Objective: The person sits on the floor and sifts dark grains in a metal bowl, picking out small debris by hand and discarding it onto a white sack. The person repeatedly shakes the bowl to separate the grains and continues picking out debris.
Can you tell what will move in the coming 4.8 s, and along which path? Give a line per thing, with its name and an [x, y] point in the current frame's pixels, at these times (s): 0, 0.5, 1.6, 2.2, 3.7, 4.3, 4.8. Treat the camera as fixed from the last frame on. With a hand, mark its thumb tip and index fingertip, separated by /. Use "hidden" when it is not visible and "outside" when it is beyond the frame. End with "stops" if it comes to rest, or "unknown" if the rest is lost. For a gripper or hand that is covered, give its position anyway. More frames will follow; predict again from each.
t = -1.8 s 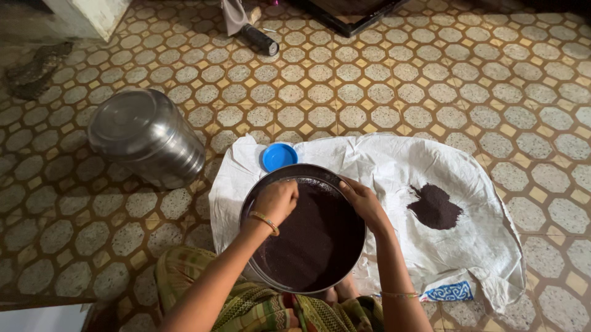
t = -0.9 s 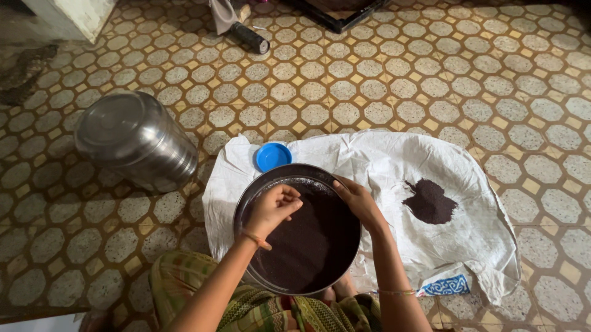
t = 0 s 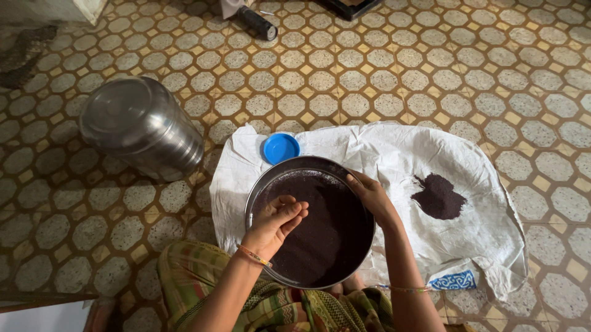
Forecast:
left hand: [294, 207]/[293, 200] [299, 210]/[297, 205] [305, 217]/[305, 209] [306, 223]/[306, 218] [279, 215]/[277, 213] [254, 228]/[255, 228] [268, 221]/[265, 228]

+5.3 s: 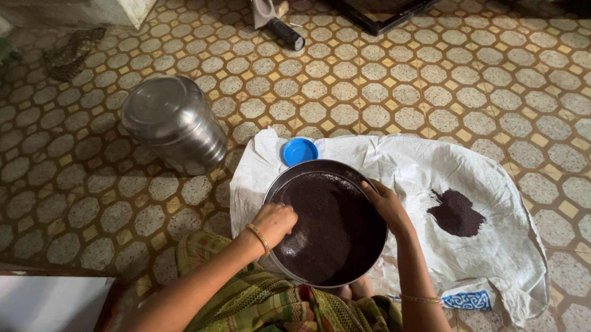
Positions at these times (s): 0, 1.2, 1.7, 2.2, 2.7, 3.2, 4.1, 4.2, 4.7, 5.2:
round metal sieve with dark grains: [324, 223] [337, 214] [311, 203] [302, 206] [282, 204] [283, 200] [329, 204] [291, 199] [319, 203] [340, 206]
left hand: [286, 229]/[281, 224] [297, 206]/[280, 177] [262, 192]/[233, 184] [257, 207]/[260, 202] [236, 206]/[240, 199] [235, 199]/[242, 196] [276, 204]/[273, 192] [232, 200]/[247, 199] [239, 200]/[260, 192] [265, 204]/[276, 189]
right hand: [364, 183]/[363, 182] [387, 178]/[368, 178] [373, 174]/[364, 173] [357, 187]/[355, 171] [355, 180]/[341, 173] [364, 182]/[344, 175] [399, 173]/[375, 172] [361, 178]/[358, 175] [386, 171]/[371, 177] [402, 174]/[380, 177]

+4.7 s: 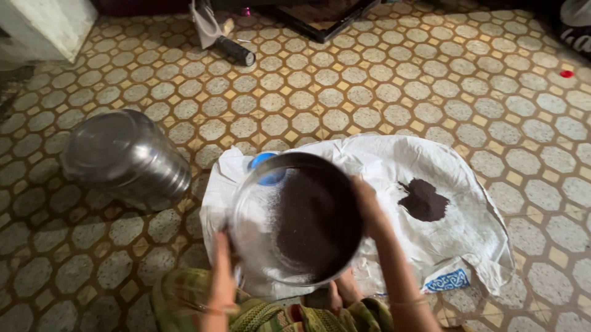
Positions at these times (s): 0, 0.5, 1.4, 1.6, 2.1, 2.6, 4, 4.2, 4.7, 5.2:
round metal sieve with dark grains: [296, 219] [318, 218] [304, 226] [309, 227] [315, 230] [281, 221] [300, 221] stops
left hand: [213, 234]/[234, 218] [241, 232]/[250, 212] [260, 246]/[243, 233] [260, 247]/[249, 233] [271, 258]/[253, 241] [219, 224]/[216, 223] [243, 268]/[219, 228] [243, 269]/[219, 227] [245, 267]/[221, 224] [245, 264]/[221, 224]
right hand: [356, 175]/[342, 182] [371, 175]/[351, 181] [345, 181]/[337, 176] [350, 182]/[342, 176] [351, 184]/[345, 175] [339, 188]/[336, 180] [368, 172]/[353, 162] [365, 174]/[355, 161] stops

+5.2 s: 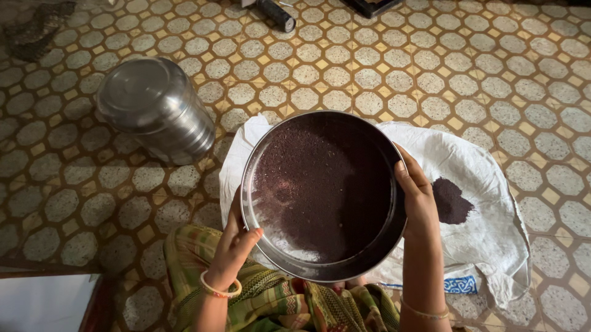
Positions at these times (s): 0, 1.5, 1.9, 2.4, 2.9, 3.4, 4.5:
round metal sieve with dark grains: [324, 196] [325, 195] [302, 193] [283, 200] [281, 199] [322, 195] [348, 198]
left hand: [261, 232]/[242, 188] [278, 216]/[259, 181] [248, 207]/[243, 195] [234, 214]/[244, 211] [236, 202]/[232, 199] [276, 204]/[266, 177] [294, 216]/[288, 189]
right hand: [400, 163]/[392, 146] [382, 167]/[373, 160] [384, 166]/[369, 159] [364, 171]/[350, 164] [357, 173]/[346, 167] [390, 162]/[369, 162] [419, 164]/[392, 162]

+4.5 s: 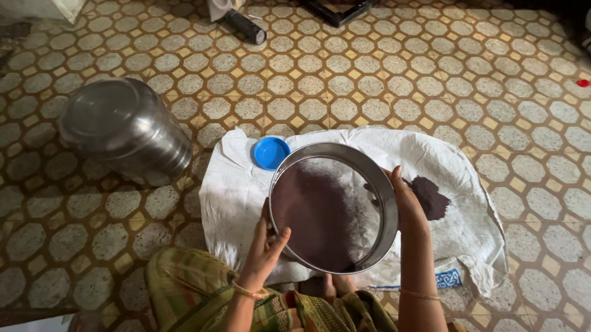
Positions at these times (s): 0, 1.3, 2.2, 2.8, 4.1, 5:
round metal sieve with dark grains: [333, 208] [316, 216] [317, 222] [316, 222] [315, 223] [316, 230]
left hand: [282, 232]/[274, 204] [262, 232]/[253, 215] [284, 195]/[283, 193] [283, 187]/[285, 191] [293, 187]/[288, 186] [293, 197]/[299, 199]
right hand: [398, 169]/[373, 169] [363, 175]/[355, 173] [356, 181]/[349, 176] [355, 180]/[350, 174] [356, 182]/[352, 176] [352, 185]/[346, 179]

